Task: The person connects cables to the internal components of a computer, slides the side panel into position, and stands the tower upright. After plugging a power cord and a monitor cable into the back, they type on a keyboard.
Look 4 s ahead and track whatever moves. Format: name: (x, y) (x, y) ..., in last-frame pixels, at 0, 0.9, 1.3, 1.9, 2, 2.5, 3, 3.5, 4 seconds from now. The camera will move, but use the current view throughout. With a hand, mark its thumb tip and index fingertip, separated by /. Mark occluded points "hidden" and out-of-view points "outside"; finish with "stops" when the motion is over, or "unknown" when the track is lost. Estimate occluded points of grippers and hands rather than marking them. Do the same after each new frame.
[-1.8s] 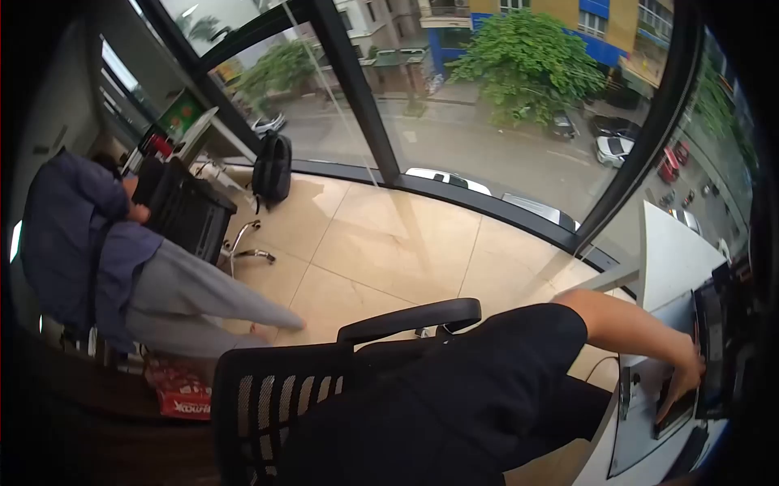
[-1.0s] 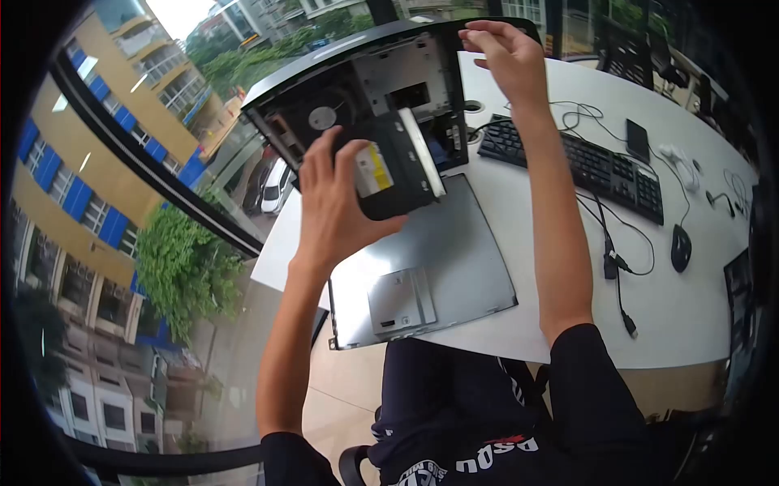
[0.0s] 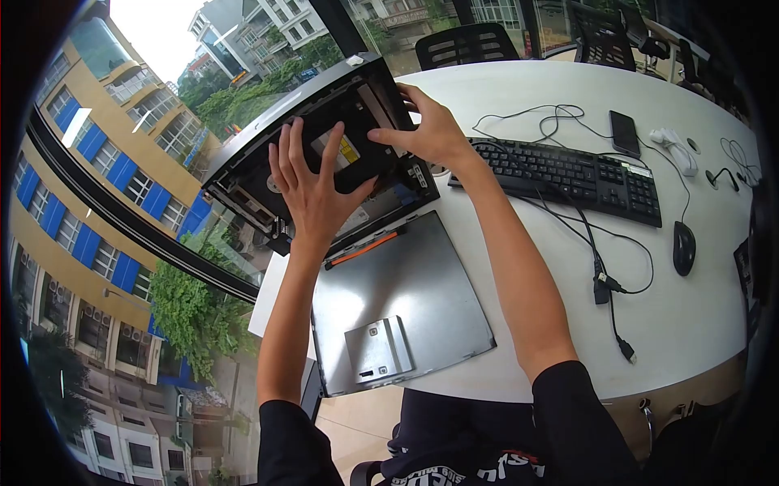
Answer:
left hand: (367, 178)/(344, 125) (372, 175)/(350, 121) (376, 173)/(351, 120) (342, 180)/(308, 156) (350, 179)/(315, 155) (346, 175)/(316, 155) (344, 169)/(317, 156) (359, 172)/(314, 156) (334, 139)/(288, 126)
right hand: (370, 139)/(396, 90) (374, 139)/(395, 93) (371, 141)/(399, 93) (367, 147)/(397, 99) (367, 146)/(398, 98) (370, 144)/(399, 97) (369, 141)/(389, 105) (368, 132)/(388, 113) (366, 134)/(392, 104)

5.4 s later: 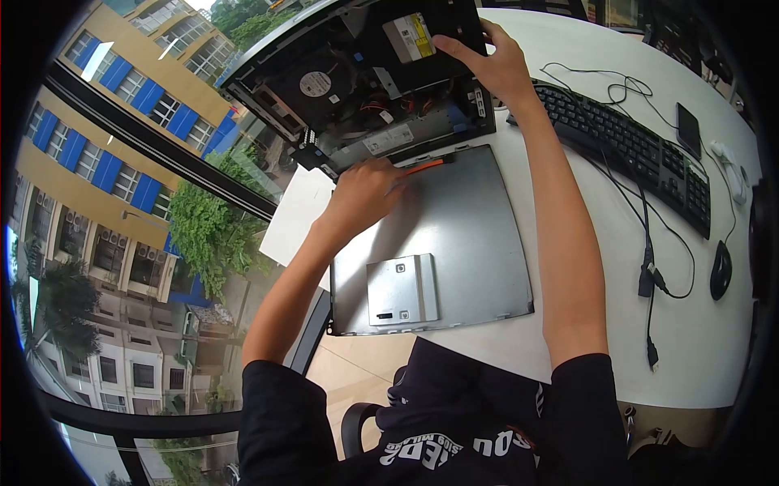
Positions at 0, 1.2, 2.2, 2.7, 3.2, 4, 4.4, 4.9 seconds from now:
orange SATA cable: (411, 169) (293, 174) (372, 131) (367, 116) (342, 109) (341, 102) (337, 105) (334, 103)
left hand: (400, 186)/(401, 176) (291, 199)/(286, 189) (270, 105)/(266, 96) (270, 65)/(287, 61) stops
right hand: (436, 49)/(462, 31) (314, 157)/(350, 159) (344, 121)/(343, 116) (342, 118)/(346, 112) (325, 106)/(333, 102) (322, 100)/(335, 93) stops

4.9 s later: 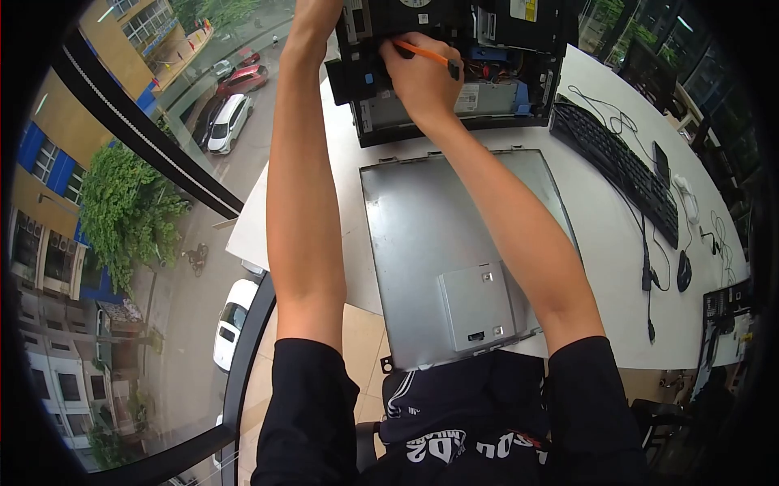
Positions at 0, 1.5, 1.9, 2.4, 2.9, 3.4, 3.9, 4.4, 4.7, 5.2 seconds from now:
orange SATA cable: (422, 52) (409, 42) (408, 48) (398, 51) (393, 48) (394, 46) (395, 51) (408, 69) stops
left hand: outside outside outside outside outside outside outside outside outside (380, 21)/(336, 9)
right hand: (385, 42)/(393, 44) (411, 67)/(423, 69) (388, 47)/(396, 54) (383, 51)/(383, 58) (378, 48)/(380, 55) (379, 47)/(379, 51) (378, 51)/(380, 64) (556, 173)/(553, 141) (609, 203)/(600, 189) (582, 185)/(571, 176)

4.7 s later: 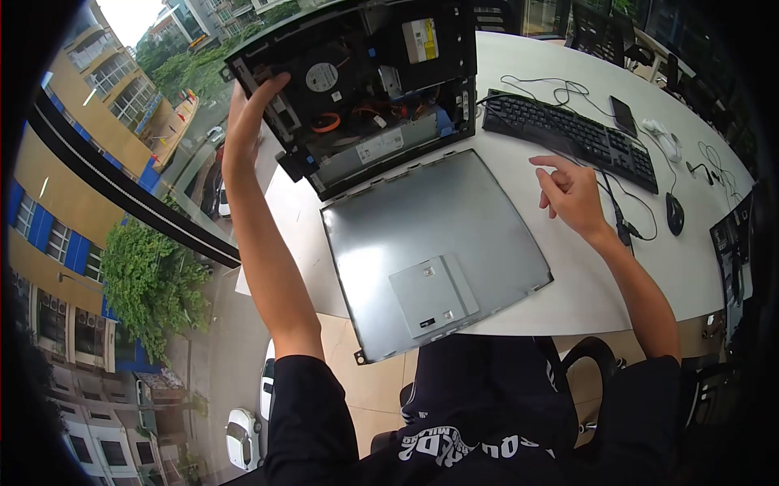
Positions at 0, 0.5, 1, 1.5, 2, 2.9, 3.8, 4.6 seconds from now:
metal computer side panel: (431, 252) (431, 252) (428, 247) (436, 249) (436, 251) (443, 242) (437, 239) (443, 237)
left hand: (281, 77)/(276, 68) (286, 104)/(263, 98) (355, 280)/(328, 258) (425, 354)/(351, 296) (430, 348)/(357, 295) (443, 343)/(370, 299) (438, 336)/(368, 292) (438, 334)/(363, 292)
right hand: (539, 174)/(530, 163) (516, 166)/(504, 161) (512, 188)/(506, 171) (541, 277)/(537, 207) (540, 293)/(536, 216) (551, 280)/(543, 194) unknown

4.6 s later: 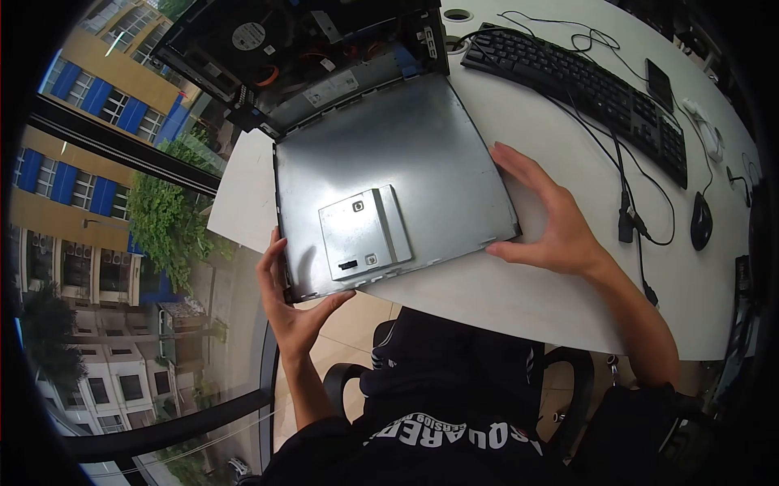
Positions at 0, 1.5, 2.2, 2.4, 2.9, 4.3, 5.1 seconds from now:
metal computer side panel: (389, 187) (388, 182) (398, 182) (395, 177) (348, 69) (320, 60) (320, 74)
left hand: (355, 294)/(283, 240) (344, 292)/(259, 232) (333, 288)/(246, 234) (311, 276)/(217, 220) (191, 143)/(129, 113) outside outside
right hand: (496, 250)/(499, 147) (495, 248)/(518, 172) (500, 244)/(520, 159) (510, 230)/(522, 154) (527, 215)/(531, 152) (483, 278)/(493, 222) (338, 305)/(387, 230)

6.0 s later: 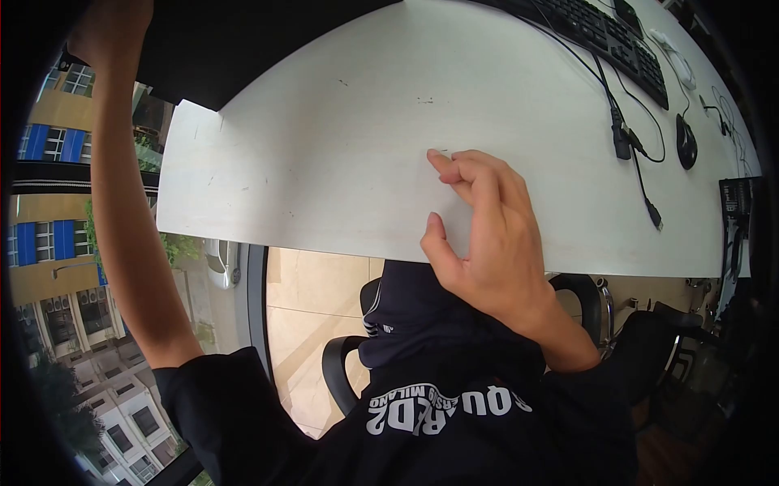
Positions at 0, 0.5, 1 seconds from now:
right hand: (448, 214)/(453, 166) (460, 209)/(470, 162) (427, 228)/(435, 161)

